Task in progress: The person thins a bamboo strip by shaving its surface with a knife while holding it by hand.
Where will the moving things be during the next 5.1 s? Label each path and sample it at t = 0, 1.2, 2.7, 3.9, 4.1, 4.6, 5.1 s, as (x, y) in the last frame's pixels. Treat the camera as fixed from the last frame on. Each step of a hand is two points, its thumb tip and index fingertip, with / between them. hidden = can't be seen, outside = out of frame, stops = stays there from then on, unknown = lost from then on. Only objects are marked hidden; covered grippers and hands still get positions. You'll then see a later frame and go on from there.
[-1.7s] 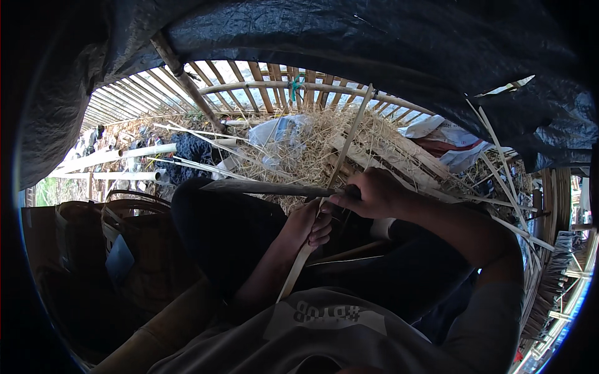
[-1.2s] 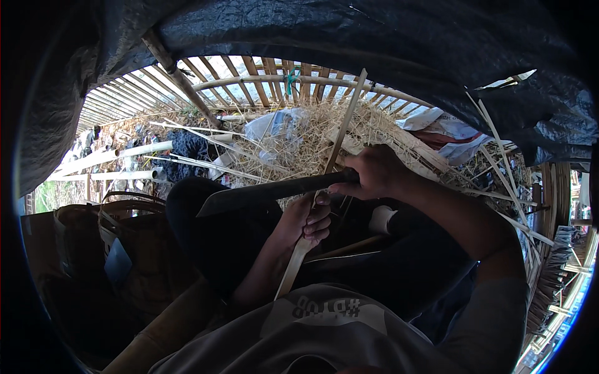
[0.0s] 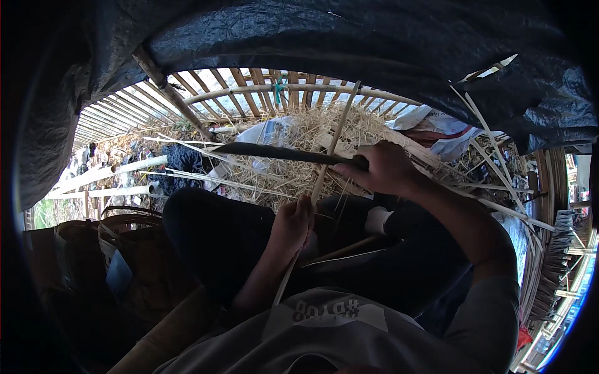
long knife with black handle: (298, 155) (286, 172) (418, 77) (384, 75) (310, 103) (281, 154) (274, 106)
long thin bamboo strip: (314, 196) (330, 193) (317, 188) (318, 192) (320, 194) (312, 200) (320, 186)
left hand: (303, 193)/(314, 216) (321, 209)/(321, 221) (306, 200)/(311, 217) (307, 199)/(316, 216) (309, 205)/(318, 218) (310, 200)/(316, 205) (310, 199)/(325, 216)
right hand: (339, 170)/(365, 169) (338, 184)/(360, 179) (426, 92)/(438, 94) (411, 101)/(420, 112) (351, 157)/(365, 147) (321, 181)/(327, 162) (330, 145)/(339, 124)

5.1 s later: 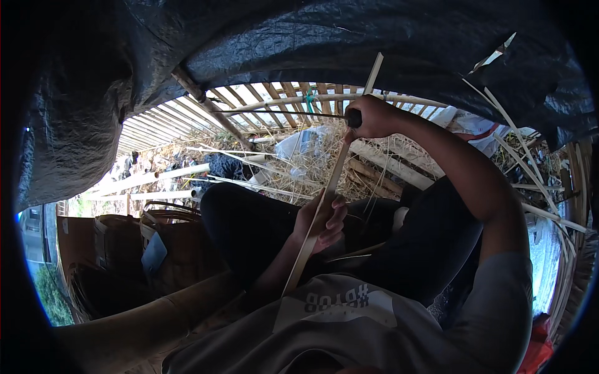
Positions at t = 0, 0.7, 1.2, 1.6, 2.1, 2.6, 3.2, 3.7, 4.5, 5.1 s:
long knife with black handle: (295, 113) (291, 180) (295, 194) (298, 186) (309, 164) (414, 61) (298, 165) (318, 117) (391, 90) (348, 81)
long thin bamboo strip: (334, 180) (331, 179) (332, 179) (328, 175) (323, 175) (339, 179) (330, 173) (320, 176) (318, 170) (289, 164)
left hand: (326, 191)/(338, 205) (323, 189)/(334, 195) (323, 192)/(335, 196) (321, 188)/(333, 189) (316, 182)/(327, 187) (324, 197)/(335, 212) (318, 189)/(330, 200) (311, 192)/(321, 201) (312, 171)/(326, 166) (285, 156)/(299, 166)
right hand: (345, 145)/(354, 126) (337, 200)/(356, 184) (343, 195)/(358, 171) (343, 184)/(364, 160) (350, 167)/(370, 146) (423, 70)/(443, 78) (341, 176)/(368, 166) (349, 124)/(372, 118) (396, 84)/(403, 114) (357, 83)/(377, 117)

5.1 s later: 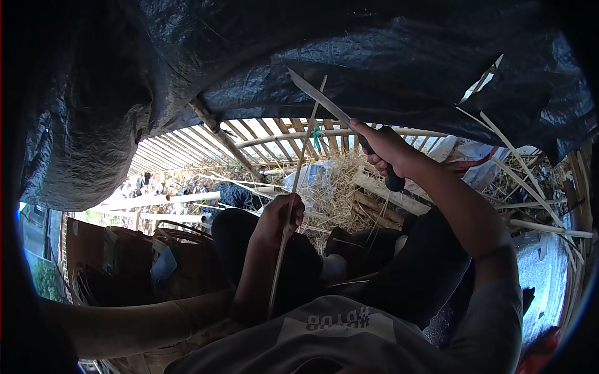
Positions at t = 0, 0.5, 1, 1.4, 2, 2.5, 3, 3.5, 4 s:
long knife with black handle: (344, 119) (359, 116) (376, 125) (375, 128) (366, 135) (337, 147) (309, 184) (316, 203) (334, 167)
long thin bamboo strip: (293, 194) (306, 194) (329, 201) (329, 205) (324, 228) (318, 223) (317, 223) (327, 224) (328, 219)
left hand: (290, 186)/(302, 196) (302, 178)/(329, 204) (329, 182)/(331, 200) (332, 186)/(334, 201) (337, 195)/(335, 210) (321, 200)/(324, 211) (322, 202)/(326, 212) (329, 209)/(333, 219) (331, 207)/(336, 218)
right hand: (353, 120)/(371, 151) (363, 113)/(377, 147) (378, 118)/(391, 153) (377, 121)/(389, 155) (367, 129)/(386, 163) (353, 159)/(382, 176) (339, 193)/(365, 196) (347, 201)/(371, 194) (361, 168)/(384, 163)

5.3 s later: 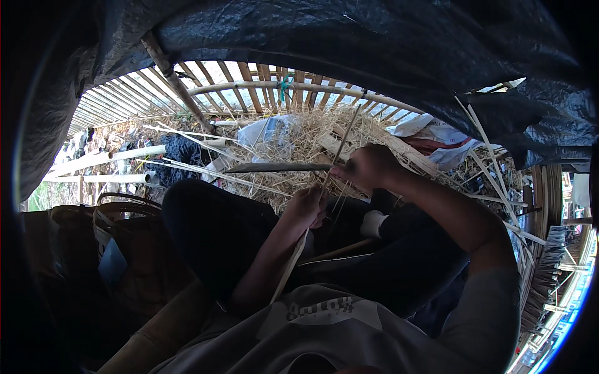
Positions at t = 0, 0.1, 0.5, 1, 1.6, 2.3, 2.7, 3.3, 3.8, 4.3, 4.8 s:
long knife with black handle: (292, 167) (296, 167) (379, 112) (338, 100) (296, 161) (384, 100) (403, 102) (285, 161) (352, 103) (397, 103) (286, 167)
long thin bamboo strip: (316, 204) (316, 204) (334, 211) (318, 197) (314, 199) (318, 208) (311, 199) (311, 201) (325, 207) (318, 198) (316, 199)
left hand: (317, 181)/(323, 200) (316, 181)/(323, 199) (331, 195)/(339, 214) (324, 188)/(326, 194) (320, 182)/(325, 191) (318, 203)/(323, 215) (310, 184)/(318, 200) (306, 185)/(312, 209) (322, 195)/(329, 212) (314, 193)/(321, 206) (316, 197)/(321, 202)
right hand: (334, 175)/(363, 172) (334, 174)/(362, 169) (388, 121)/(405, 124) (364, 123)/(385, 149) (339, 169)/(365, 161) (380, 106)/(397, 108) (409, 105)/(420, 129) (330, 174)/(353, 166) (376, 120)/(394, 120) (403, 106)/(414, 119) (336, 178)/(356, 170)

